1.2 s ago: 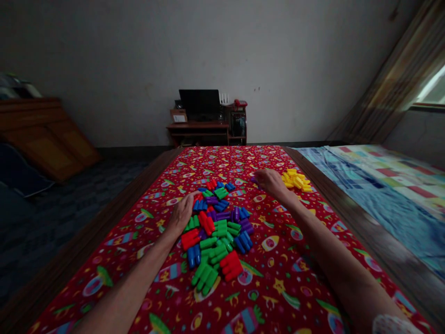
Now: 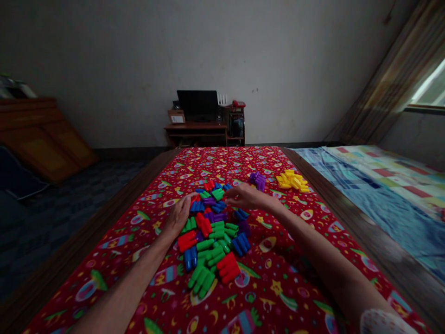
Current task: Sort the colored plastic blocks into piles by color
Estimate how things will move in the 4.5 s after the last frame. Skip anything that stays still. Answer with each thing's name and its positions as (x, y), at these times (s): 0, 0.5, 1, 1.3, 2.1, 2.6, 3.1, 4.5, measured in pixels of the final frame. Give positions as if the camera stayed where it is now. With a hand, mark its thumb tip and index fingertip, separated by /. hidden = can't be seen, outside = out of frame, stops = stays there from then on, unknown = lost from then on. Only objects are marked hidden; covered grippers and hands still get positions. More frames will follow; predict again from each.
purple block: (219, 217) (220, 213) (220, 210) (221, 207) (255, 193) (273, 186) (273, 186) hidden
right hand: (226, 202)/(226, 204) (227, 211)/(225, 215) (223, 222)/(226, 216) (225, 211)/(215, 209) (248, 176)/(250, 185) (216, 195)/(209, 197) (267, 176)/(260, 175) unknown

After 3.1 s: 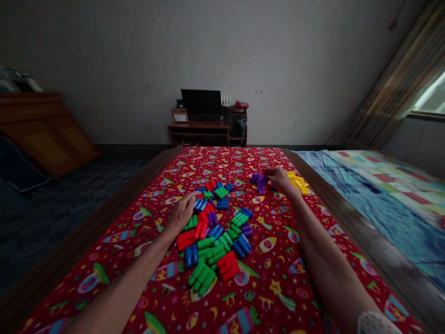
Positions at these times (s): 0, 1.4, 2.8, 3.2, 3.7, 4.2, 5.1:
purple block: (212, 219) (212, 219) (245, 173) hidden hidden hidden hidden
purple block: hidden hidden (244, 194) (232, 187) (264, 176) hidden hidden
purple block: hidden hidden (219, 194) (219, 194) (219, 194) (219, 194) (234, 177)
left hand: (195, 197)/(201, 194) (195, 197)/(202, 197) (203, 202)/(206, 194) stops

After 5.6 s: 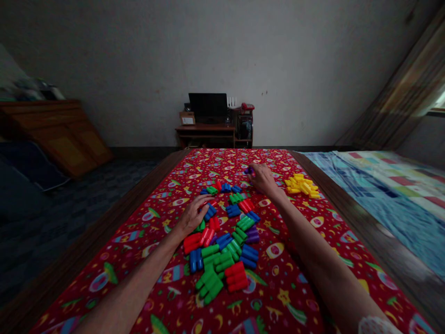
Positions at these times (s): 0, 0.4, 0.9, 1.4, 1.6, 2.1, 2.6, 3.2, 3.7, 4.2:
purple block: (248, 171) (263, 173) hidden hidden hidden hidden hidden hidden hidden hidden
purple block: (252, 236) (252, 236) (253, 232) (270, 187) (271, 187) hidden hidden hidden hidden hidden
red block: (236, 276) (236, 276) (236, 276) (236, 276) (236, 276) (236, 276) (236, 276) (236, 276) (236, 276) (243, 288)
left hand: (209, 206)/(214, 203) (209, 206)/(214, 202) (209, 205)/(214, 202) (209, 205)/(214, 202) (209, 205)/(215, 202) (209, 205)/(215, 202) (209, 206)/(215, 203) (193, 195)/(198, 187) (221, 211)/(228, 202) (233, 328)/(256, 297)
right hand: (249, 176)/(247, 171) (262, 171)/(260, 174) (253, 240)/(247, 232) (267, 195)/(267, 187) (270, 193)/(270, 183) (260, 189)/(260, 176) (256, 188)/(260, 176) (213, 184)/(211, 184) (242, 197)/(236, 193) (256, 216)/(250, 205)

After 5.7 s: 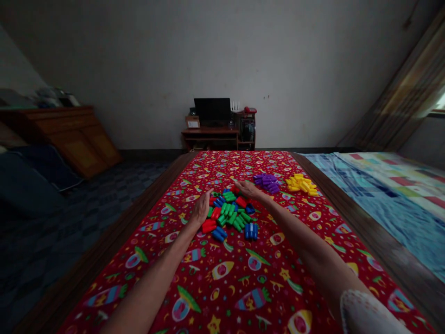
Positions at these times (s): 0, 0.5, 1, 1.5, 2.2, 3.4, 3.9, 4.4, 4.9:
blue block: hidden hidden (263, 198) (318, 208) stops
blue block: hidden (220, 203) (220, 203) (220, 203) (225, 199) (311, 207) hidden hidden hidden
blue block: hidden (231, 192) (231, 192) (231, 192) (231, 192) (231, 191) (272, 186) (308, 202) hidden
left hand: (206, 194)/(214, 191) (220, 202)/(224, 196) (219, 201)/(218, 191) (217, 199)/(216, 192) (208, 193)/(213, 191) (209, 196)/(210, 189) (210, 196)/(212, 190) (211, 196)/(212, 191) (207, 197)/(208, 188)
right hand: (234, 183)/(232, 186) (246, 195)/(241, 192) (267, 204)/(259, 190) (318, 207)/(316, 200) (227, 201)/(227, 200) (235, 193)/(227, 188) (268, 192)/(267, 186) (305, 199)/(303, 193) (231, 199)/(223, 198)

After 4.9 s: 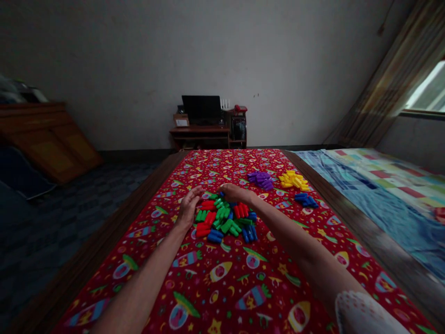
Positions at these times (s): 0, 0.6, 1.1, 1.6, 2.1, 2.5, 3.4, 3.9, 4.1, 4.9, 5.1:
blue block: (222, 194) (301, 187) (299, 196) hidden hidden hidden hidden hidden hidden hidden hidden
blue block: (233, 202) (233, 202) (233, 202) (233, 203) (254, 193) (310, 201) hidden hidden hidden hidden hidden
blue block: (252, 216) (252, 216) (252, 216) (252, 216) (252, 216) (252, 216) (270, 193) hidden hidden hidden hidden
blue block: hidden (230, 214) (230, 214) (230, 214) (230, 214) (230, 214) (230, 214) (230, 214) (230, 214) (258, 200) (304, 189)
right hand: (226, 198)/(217, 197) (299, 193)/(297, 187) (299, 205)/(298, 205) (237, 205)/(233, 204) (254, 198)/(253, 195) (312, 202)/(309, 198) (273, 198)/(273, 200) (316, 190)/(317, 197) (286, 189)/(285, 197) (256, 206)/(254, 193) (301, 190)/(302, 185)

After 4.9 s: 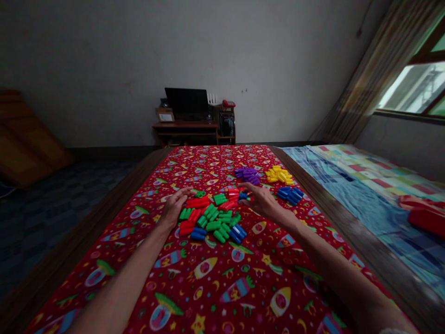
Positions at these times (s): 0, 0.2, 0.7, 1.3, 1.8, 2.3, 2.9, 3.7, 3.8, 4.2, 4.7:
blue block: (243, 196) (288, 183) (294, 189) hidden hidden hidden hidden hidden hidden hidden hidden
blue block: (238, 234) (238, 234) (238, 234) (239, 230) (240, 226) (308, 190) (301, 197) hidden hidden hidden hidden
blue block: (199, 234) (199, 234) (199, 234) (199, 234) (199, 234) (199, 234) (199, 234) (277, 176) (296, 176) (310, 202) (310, 202)
right hand: (242, 202)/(239, 189) (285, 184)/(286, 180) (293, 187)/(293, 188) (229, 237)/(221, 227) (249, 231)/(239, 225) (310, 196)/(315, 198) (232, 229)/(235, 234) (276, 181)/(271, 175) (296, 177)/(292, 173) (302, 182)/(302, 185) (301, 179)/(298, 181)

